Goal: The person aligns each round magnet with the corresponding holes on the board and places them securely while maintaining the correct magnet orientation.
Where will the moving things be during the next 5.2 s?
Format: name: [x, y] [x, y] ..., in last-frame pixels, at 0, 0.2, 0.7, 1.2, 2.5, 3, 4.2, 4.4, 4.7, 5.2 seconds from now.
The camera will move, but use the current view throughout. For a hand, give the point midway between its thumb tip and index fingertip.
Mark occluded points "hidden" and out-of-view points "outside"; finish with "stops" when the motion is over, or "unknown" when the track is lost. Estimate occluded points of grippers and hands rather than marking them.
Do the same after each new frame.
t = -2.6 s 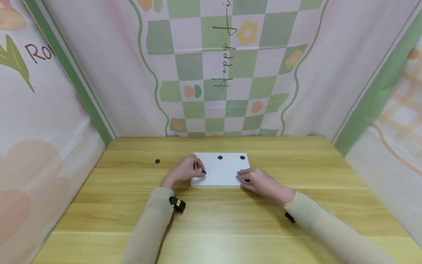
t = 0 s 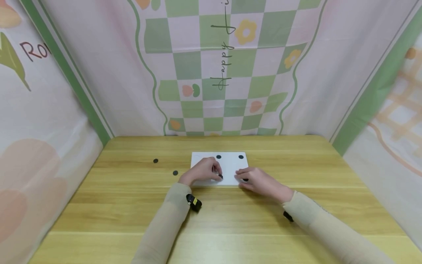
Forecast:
left hand: [230, 178] [230, 178] [230, 178] [230, 178] [220, 172] [213, 170] [196, 169] [194, 169] [192, 169] [189, 170]

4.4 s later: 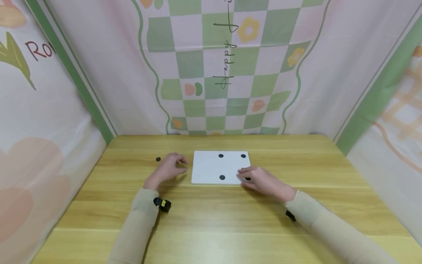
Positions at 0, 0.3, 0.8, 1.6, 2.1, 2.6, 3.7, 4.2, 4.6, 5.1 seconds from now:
left hand: [196, 168] [194, 168] [191, 169] [189, 170] [189, 171] [188, 171] [188, 171] [189, 170] stops

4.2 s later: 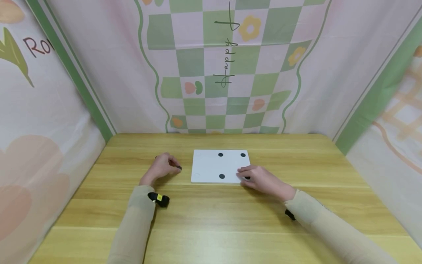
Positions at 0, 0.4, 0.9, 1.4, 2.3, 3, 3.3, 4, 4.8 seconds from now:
round black magnet: [179, 168] [180, 167] [182, 166] [184, 167] [190, 168] [194, 171] [195, 171] [197, 174] [197, 174]
left hand: [189, 169] [189, 169] [191, 168] [194, 168] [199, 169] [203, 172] [204, 172] stops

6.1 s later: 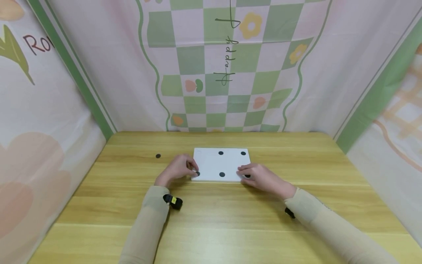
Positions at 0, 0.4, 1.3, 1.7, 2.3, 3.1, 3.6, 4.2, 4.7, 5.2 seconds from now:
left hand: [207, 173] [205, 171] [194, 165] [189, 163] [182, 162] [174, 160] [171, 158] stops

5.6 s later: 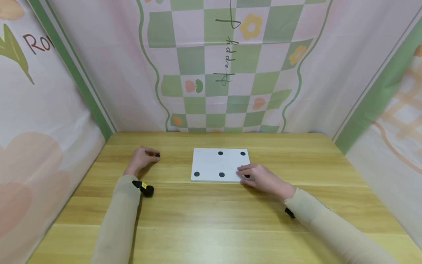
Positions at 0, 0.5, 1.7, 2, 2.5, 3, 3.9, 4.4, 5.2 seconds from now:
round black magnet: [158, 155] [158, 155] [158, 156] [159, 156] [160, 156] [163, 154] [171, 152] [175, 152] [183, 151]
left hand: [168, 155] [168, 156] [168, 156] [168, 156] [169, 156] [173, 155] [181, 153] [186, 153] [193, 152]

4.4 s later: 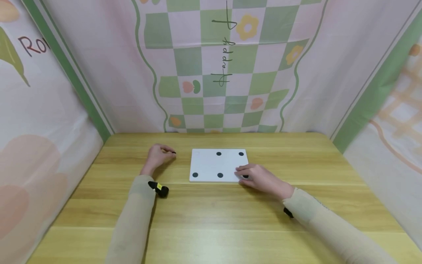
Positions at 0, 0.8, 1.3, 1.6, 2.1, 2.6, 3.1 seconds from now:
round black magnet: [173, 153] [181, 152] [186, 151] [189, 151] [191, 151] [193, 150] [195, 150]
left hand: [184, 154] [191, 153] [196, 153] [198, 153] [201, 152] [203, 152] [205, 151]

